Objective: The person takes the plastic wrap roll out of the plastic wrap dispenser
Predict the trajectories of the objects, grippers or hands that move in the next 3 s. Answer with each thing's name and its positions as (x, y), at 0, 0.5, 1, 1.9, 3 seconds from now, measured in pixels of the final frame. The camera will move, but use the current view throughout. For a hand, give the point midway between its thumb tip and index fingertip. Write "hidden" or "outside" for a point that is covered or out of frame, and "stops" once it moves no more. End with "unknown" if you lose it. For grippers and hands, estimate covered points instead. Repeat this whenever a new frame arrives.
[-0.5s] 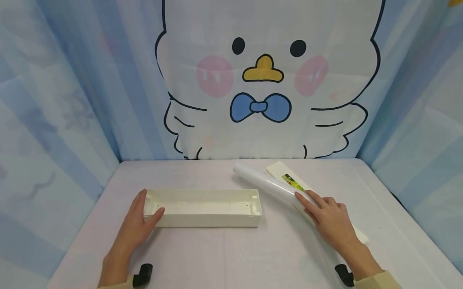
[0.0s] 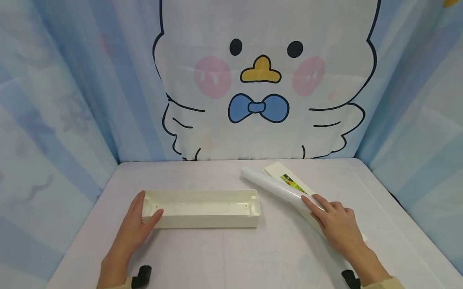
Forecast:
plastic wrap roll: (291, 195) (295, 199) (294, 204) (287, 208) (285, 214)
right hand: (308, 206) (311, 209) (308, 215) (301, 224) (297, 231)

